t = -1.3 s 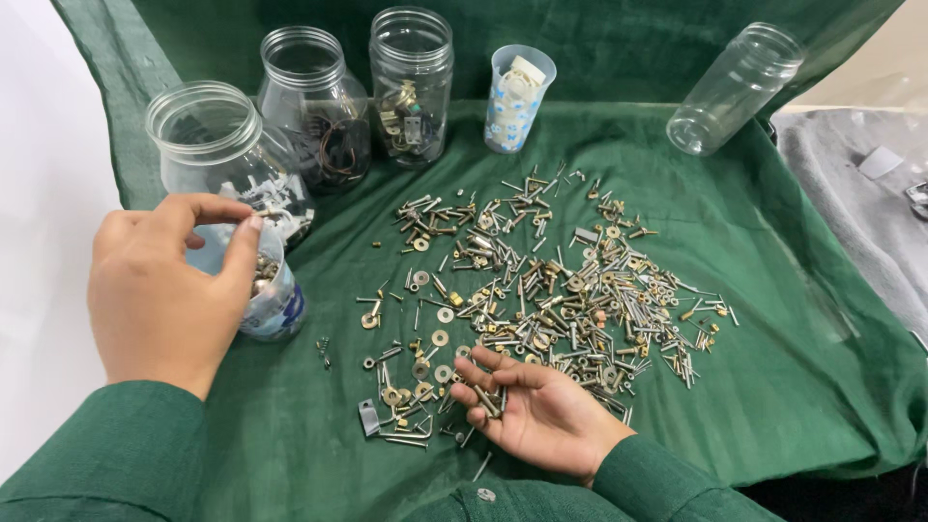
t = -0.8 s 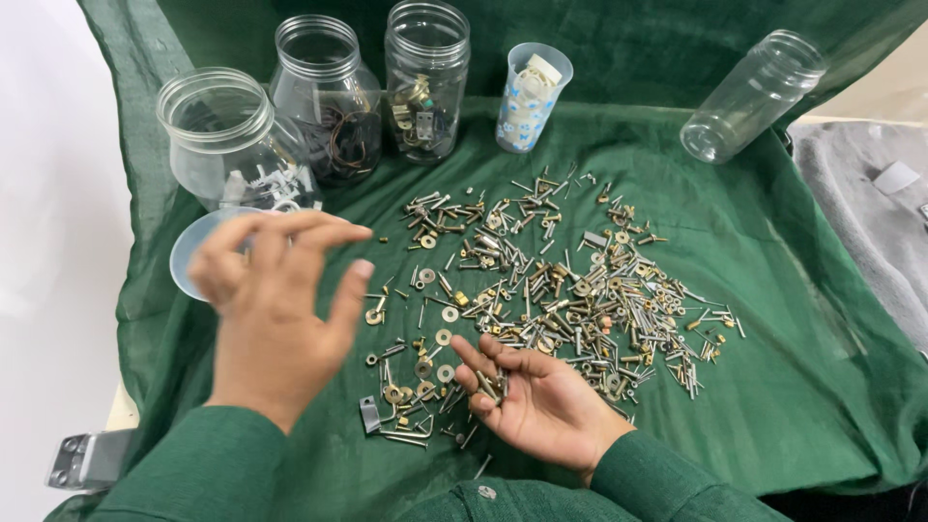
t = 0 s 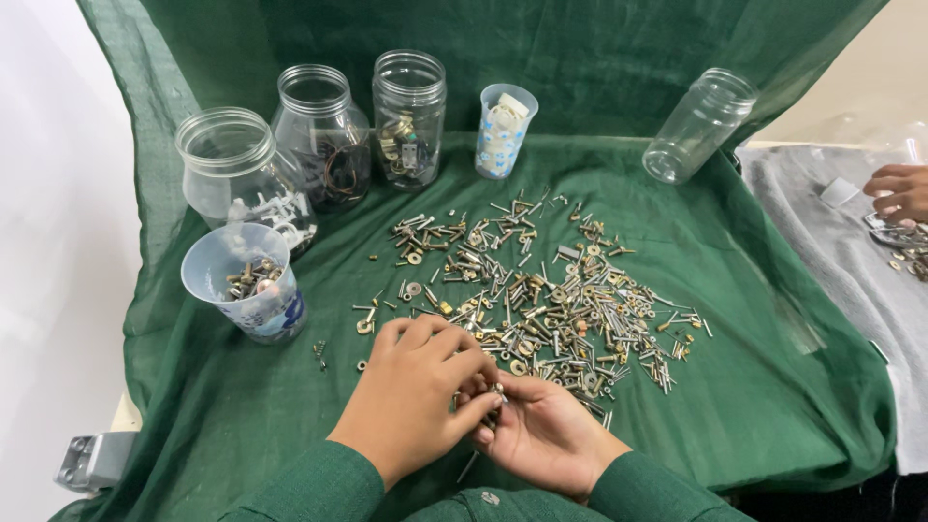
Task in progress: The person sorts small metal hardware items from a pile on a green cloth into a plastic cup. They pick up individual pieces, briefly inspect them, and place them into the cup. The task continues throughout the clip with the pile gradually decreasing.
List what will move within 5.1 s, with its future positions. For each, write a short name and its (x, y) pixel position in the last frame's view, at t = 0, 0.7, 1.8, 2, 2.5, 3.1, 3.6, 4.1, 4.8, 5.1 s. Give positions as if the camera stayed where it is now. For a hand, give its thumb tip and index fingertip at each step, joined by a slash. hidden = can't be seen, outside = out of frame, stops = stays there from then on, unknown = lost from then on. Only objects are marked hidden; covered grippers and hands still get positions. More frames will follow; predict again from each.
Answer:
small silver bolt: (497, 391) (299, 225) hidden hidden hidden hidden hidden hidden hidden hidden
metal bolt: hidden (514, 391) (521, 331) (512, 334) (452, 281) hidden hidden hidden hidden hidden
long silver screw: hidden hidden (539, 339) (528, 340) (503, 332) (495, 339) (487, 376) (473, 396) (271, 264) hidden
short steel screw: hidden hidden hidden hidden (494, 340) (486, 347) hidden hidden (462, 378) (462, 374)
brass-toned bolt: hidden hidden hidden hidden (483, 345) (476, 353) (474, 406) (465, 399) (454, 390) (454, 387)
left hand: (492, 401)/(484, 378) (298, 240)/(286, 223) (525, 365)/(511, 311) (510, 358)/(497, 315) (452, 291)/(436, 276) (253, 260)/(224, 245) (477, 391)/(475, 348) (465, 408)/(456, 389) (261, 259)/(248, 263) (277, 262)/(265, 241)
right hand: (497, 371)/(474, 369) (518, 374)/(500, 357) (581, 292)/(509, 289) (567, 287)/(494, 286) (535, 294)/(474, 289) (523, 296)/(465, 295) (507, 319)/(445, 344) (491, 334)/(443, 360) (491, 317)/(437, 325) (480, 322)/(433, 329)

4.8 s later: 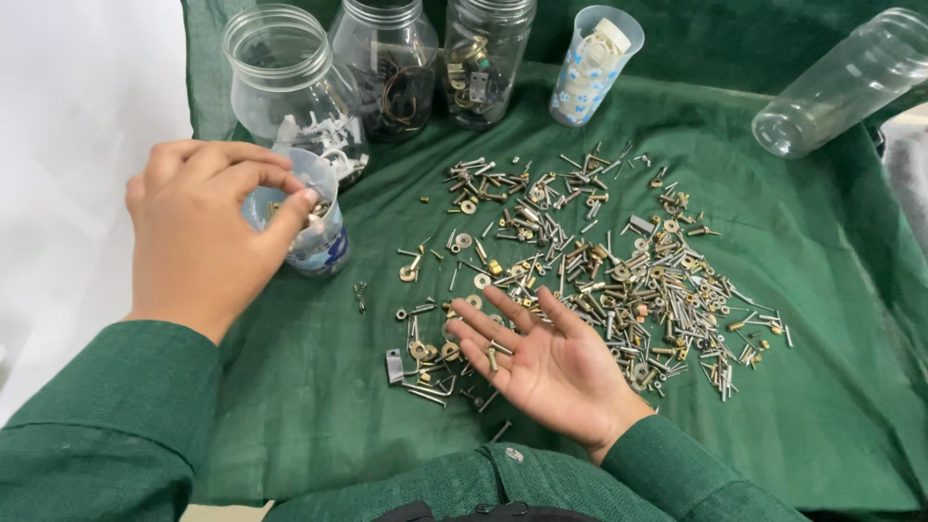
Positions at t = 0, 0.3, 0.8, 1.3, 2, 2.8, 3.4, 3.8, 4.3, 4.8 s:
short steel screw: (502, 348) (502, 343) (528, 346) (545, 359) (265, 200) hidden hidden hidden hidden hidden
brass-toned bolt: (492, 360) (492, 356) (514, 368) (526, 380) (536, 362) (535, 368) hidden hidden hidden hidden
left hand: (303, 195)/(289, 197) (320, 200)/(308, 175) (515, 349)/(535, 312) (516, 357)/(526, 336) (264, 210)/(246, 213) (544, 387)/(558, 355) (401, 240)/(396, 226) (269, 188)/(270, 197) (434, 286)/(442, 261) (429, 198)/(492, 210)
right hand: (543, 287)/(483, 288) (530, 292)/(476, 291) (562, 294)/(511, 297) (589, 294)/(528, 294) (582, 302)/(536, 297) (597, 288)/(539, 285) (572, 311)/(537, 292) (571, 317)/(536, 297) (558, 305)/(535, 296) (557, 241)/(558, 232)

